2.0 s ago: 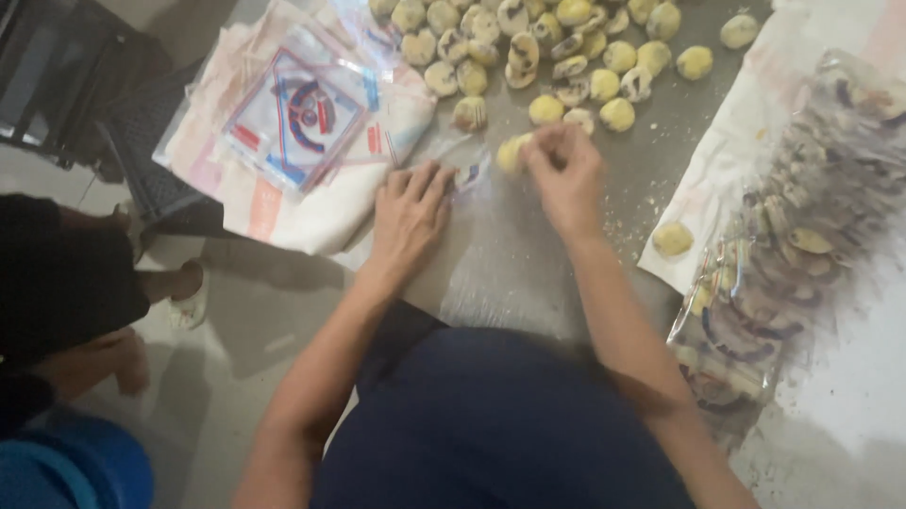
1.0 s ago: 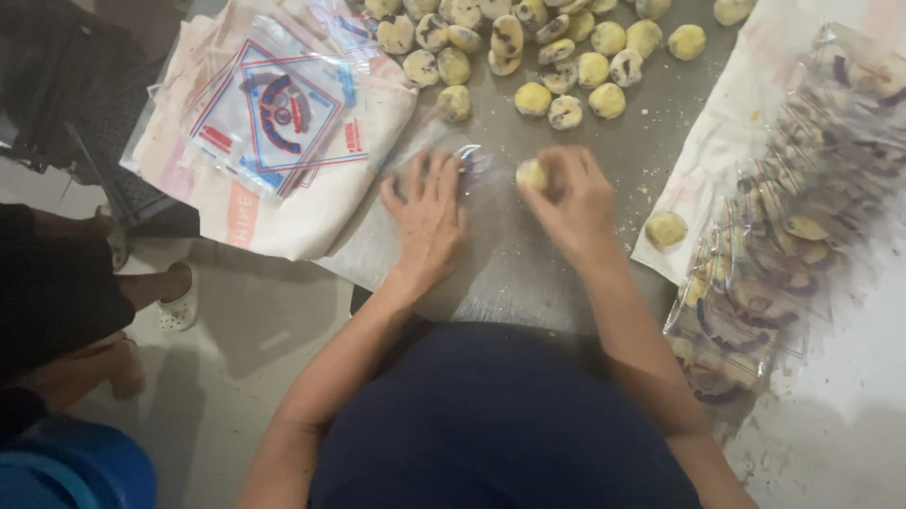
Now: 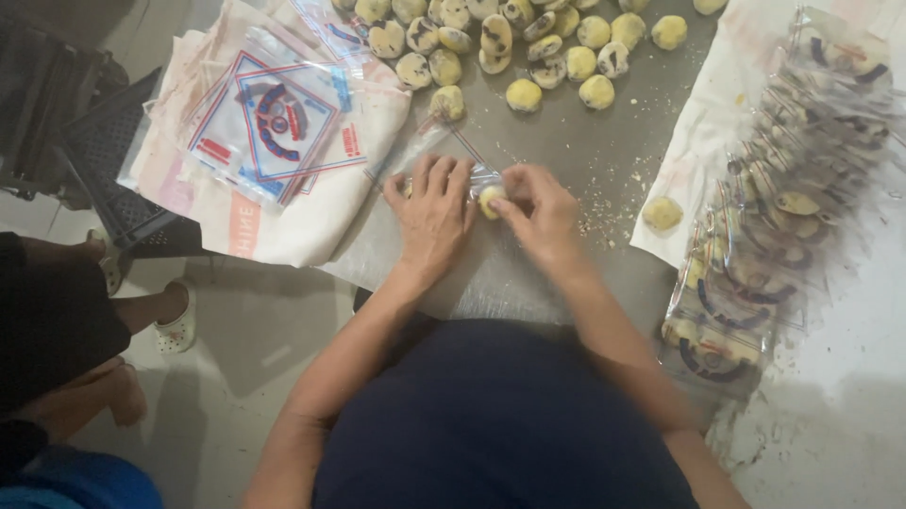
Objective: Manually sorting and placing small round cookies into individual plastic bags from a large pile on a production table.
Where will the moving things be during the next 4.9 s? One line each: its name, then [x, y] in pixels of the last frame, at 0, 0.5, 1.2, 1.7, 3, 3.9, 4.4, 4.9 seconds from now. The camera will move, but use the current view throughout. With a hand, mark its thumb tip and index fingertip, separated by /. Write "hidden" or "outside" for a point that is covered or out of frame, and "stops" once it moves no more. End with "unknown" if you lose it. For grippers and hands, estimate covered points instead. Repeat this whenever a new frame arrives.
round yellow cookie: hidden hidden hidden [445, 181] [442, 156] [437, 154] [432, 157] [428, 158]
round yellow cookie: [491, 201] [480, 191] [479, 186] [478, 182] [469, 139] [462, 134] [458, 138] [453, 137]
round yellow cookie: [524, 95] [524, 95] [524, 95] [524, 95] [505, 214] hidden hidden hidden
round yellow cookie: [596, 92] [596, 92] [596, 92] [596, 92] [596, 92] [572, 107] [494, 211] [496, 209]
round yellow cookie: [613, 59] [613, 59] [613, 59] [613, 59] [613, 59] [613, 59] [613, 59] [598, 96]
left hand: [468, 195]/[470, 163] [455, 193]/[471, 168] [483, 208]/[491, 186] [437, 218]/[440, 208] [486, 205]/[483, 172] [475, 210]/[487, 177] [463, 210]/[473, 171] [504, 225]/[489, 164]
right hand: [492, 196]/[504, 175] [495, 201]/[502, 172] [498, 214]/[502, 214] [493, 208]/[482, 204] [504, 225]/[511, 209] [572, 118]/[576, 95] [506, 211]/[518, 186] [576, 124]/[592, 97]

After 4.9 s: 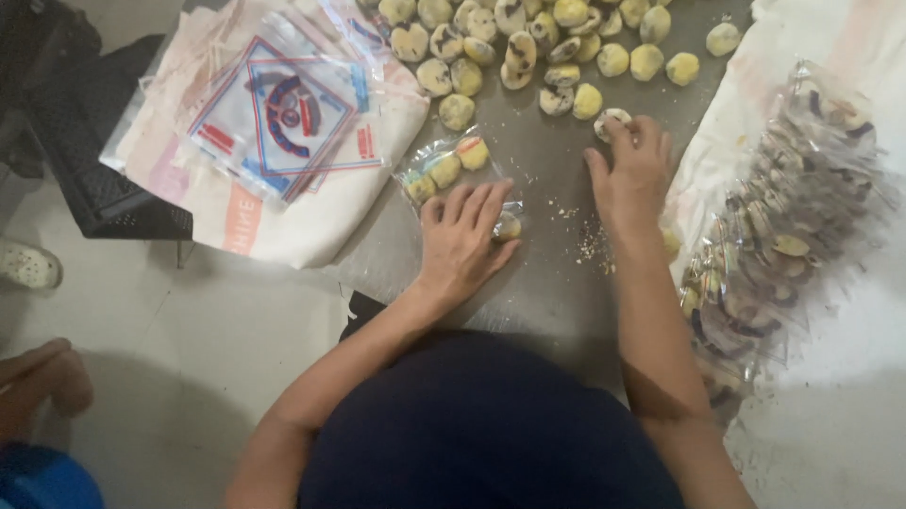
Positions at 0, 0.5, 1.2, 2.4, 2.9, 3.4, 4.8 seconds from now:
clear printed plastic bag: [459, 187] [464, 192] [470, 198] [470, 194] [485, 198] [476, 177] [841, 74]
clear printed plastic bag: [276, 116] [276, 116] [276, 116] [276, 116] [276, 116] [276, 116] [298, 115]
round yellow cookie: [420, 187] [421, 188] [419, 191] [422, 183] [448, 163] [437, 145] hidden
round yellow cookie: [444, 170] [445, 172] [445, 176] [447, 169] [479, 159] [468, 143] hidden
round yellow cookie: [471, 151] [474, 155] [474, 160] [477, 156] [509, 164] [501, 146] hidden
round yellow cookie: [507, 226] hidden hidden hidden hidden [468, 177] hidden
round yellow cookie: [612, 124] [552, 217] [511, 243] hidden [512, 197] [499, 178] hidden
left hand: [513, 243]/[509, 182] [493, 228]/[512, 195] [487, 236]/[513, 213] [511, 214]/[510, 201] [505, 209]/[512, 187] [437, 221]/[444, 204] [382, 160]/[380, 161]
right hand: [592, 150]/[610, 125] [549, 224]/[555, 198] [505, 265]/[527, 216] [524, 221]/[521, 223] [515, 246]/[515, 248] [523, 232]/[505, 213] [814, 109]/[827, 92]

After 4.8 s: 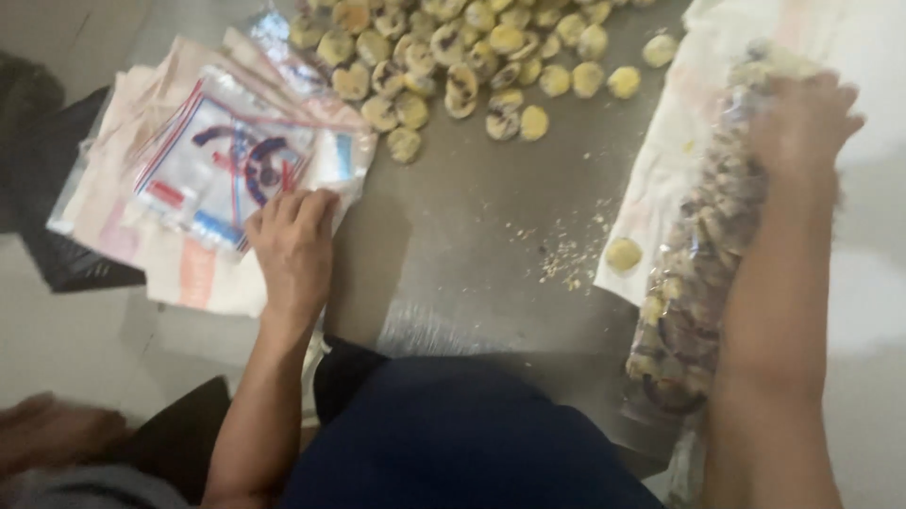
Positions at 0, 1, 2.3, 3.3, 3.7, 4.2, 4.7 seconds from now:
clear printed plastic bag: [243, 163] [451, 190] [409, 161] [400, 210] [406, 208] stops
round yellow cookie: [503, 123] [503, 123] [503, 123] [503, 123] [503, 123] [503, 123] [482, 265]
left hand: [332, 200]/[330, 201] [392, 224]/[384, 188] [377, 205]/[374, 186] [416, 243]/[420, 220] [439, 245]/[434, 215] [442, 254]/[434, 215] [426, 265]/[438, 208]
right hand: [761, 111]/[772, 93] [510, 150]/[508, 162] [463, 184]/[459, 190] [500, 163]/[511, 151] [462, 239]/[473, 230] [497, 195]/[496, 177] [474, 264]/[481, 237]

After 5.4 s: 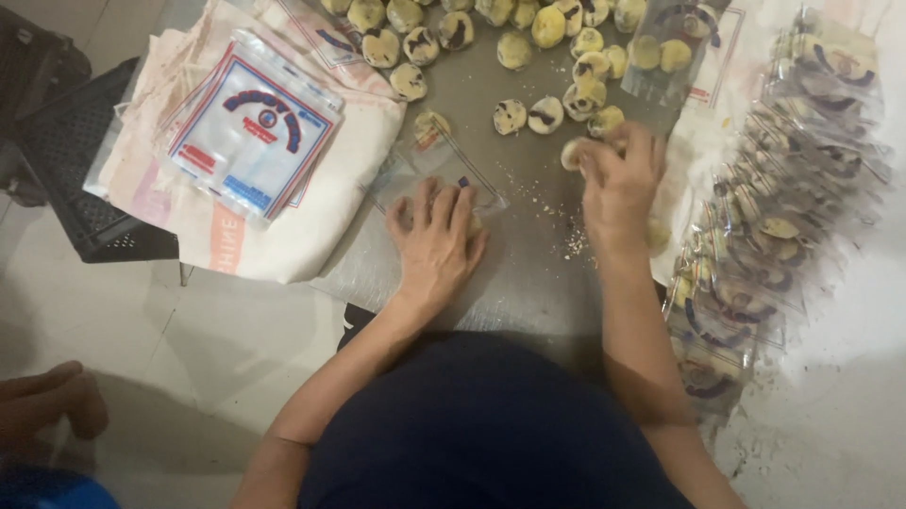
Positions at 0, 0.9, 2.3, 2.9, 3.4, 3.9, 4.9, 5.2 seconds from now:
round yellow cookie: [576, 154] [493, 235] [459, 202] [461, 192] [459, 167] [457, 162] [451, 147] [458, 147]
round yellow cookie: [510, 116] [510, 116] [510, 116] [510, 116] [510, 116] [510, 116] [497, 238] [481, 222]
left hand: [483, 229]/[472, 188] [469, 215]/[477, 199] [448, 219]/[448, 195] [402, 234]/[421, 213] [402, 257]/[410, 201] [399, 243]/[418, 193] [476, 220]/[459, 179] [476, 225]/[465, 184]
right hand: [585, 147]/[585, 148] [483, 252]/[497, 220] [474, 222]/[471, 223] [484, 243]/[467, 214] [484, 243]/[467, 189] [478, 240]/[468, 202] [491, 240]/[511, 229] [499, 226]/[497, 211]

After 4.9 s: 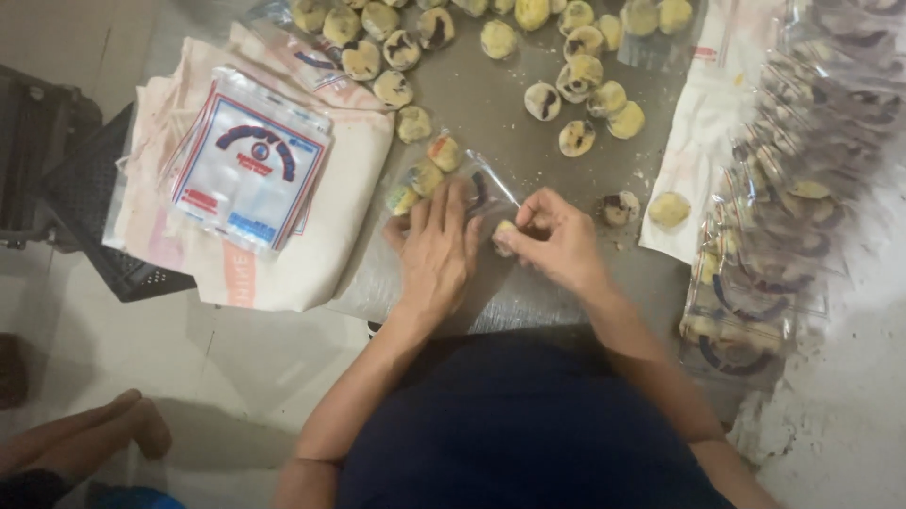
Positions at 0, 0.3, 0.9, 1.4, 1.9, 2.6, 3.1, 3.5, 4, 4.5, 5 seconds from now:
clear printed plastic bag: [453, 195] [450, 194] [455, 194] [455, 189] [455, 190] [447, 194] [453, 198] [470, 194] [463, 192] [456, 186] [471, 187]
round yellow cookie: [403, 201] [407, 197] [408, 197] [414, 195] [410, 193] [406, 196] [417, 186] [434, 170] [430, 172] [421, 168] [442, 183]
round yellow cookie: [425, 177] [431, 175] [434, 175] [440, 180] [437, 177] [435, 181] [448, 178] [467, 167] [462, 172] [453, 162] [472, 179]
round yellow cookie: [444, 151] [452, 151] [455, 154] [462, 156] [459, 155] [460, 160] [478, 169] [498, 163] [493, 169] [483, 157] [504, 174]
round yellow cookie: [505, 238] [487, 223] hidden hidden hidden hidden hidden hidden hidden [427, 194] hidden
round yellow cookie: [576, 137] [576, 137] [568, 140] [493, 228] hidden hidden hidden [468, 207] [461, 200] [456, 191] hidden
round yellow cookie: [619, 208] [619, 208] [619, 208] [619, 208] [578, 221] [509, 213] [504, 205] [501, 199] hidden hidden hidden
left hand: [481, 221]/[459, 181] [482, 227]/[466, 186] [479, 231]/[471, 189] [484, 227]/[476, 193] [502, 217]/[501, 175] [495, 236]/[510, 211] [495, 221]/[498, 202] [453, 231]/[456, 188] [434, 218]/[439, 209] [446, 228]/[451, 223] [458, 261]/[456, 216]
right hand: [499, 240]/[519, 225] [506, 225]/[503, 209] [563, 152]/[570, 123] [508, 234]/[505, 220] [588, 224]/[588, 216] [522, 221]/[526, 203] [509, 245]/[506, 244] [516, 244]/[515, 247] [469, 224]/[455, 212] [471, 219]/[459, 200] [455, 223]/[465, 222]

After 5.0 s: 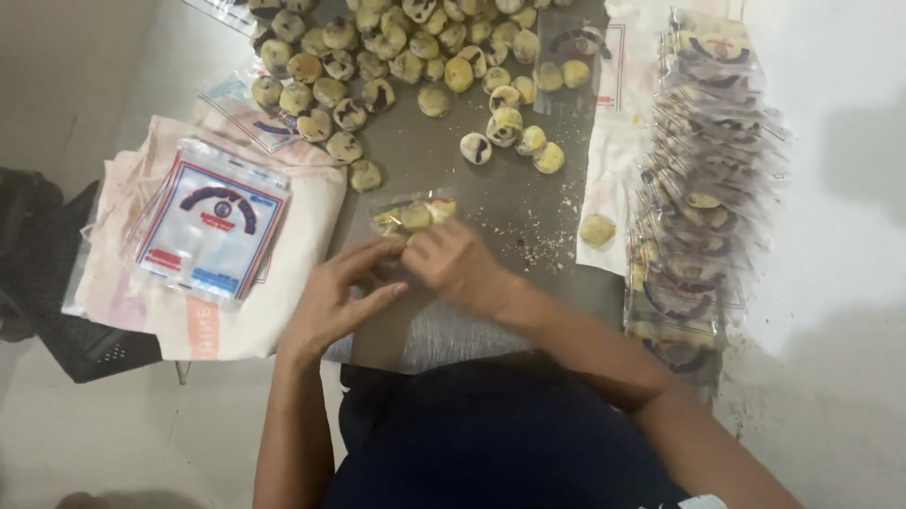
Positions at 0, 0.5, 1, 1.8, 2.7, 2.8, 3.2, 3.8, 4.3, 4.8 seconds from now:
clear printed plastic bag: [415, 223] outside hidden hidden hidden hidden hidden hidden hidden hidden
clear printed plastic bag: [212, 222] [212, 222] [205, 216] [211, 221] [348, 220] [358, 238] [395, 256] [408, 220] [410, 235] [410, 210]
round yellow cookie: [476, 147] [476, 147] [476, 147] [476, 147] [476, 147] [476, 147] [476, 147] [476, 147] [469, 148] [461, 227]
left hand: [407, 288]/[403, 249] [274, 270]/[282, 253] [286, 253]/[264, 228] [256, 248]/[251, 245] [342, 261]/[350, 255] [340, 265]/[349, 258] [368, 263]/[361, 233] [399, 248]/[396, 248] [414, 262]/[415, 252] [431, 240]/[422, 218]
right hand: [405, 257]/[414, 256] [725, 11]/outside [674, 2]/[685, 10] [386, 230]/[384, 221] [356, 250]/[351, 209] [377, 243]/[369, 173] [405, 234]/[396, 230] [414, 224]/[410, 230] [473, 156]/[466, 136] [466, 220]/[475, 216]

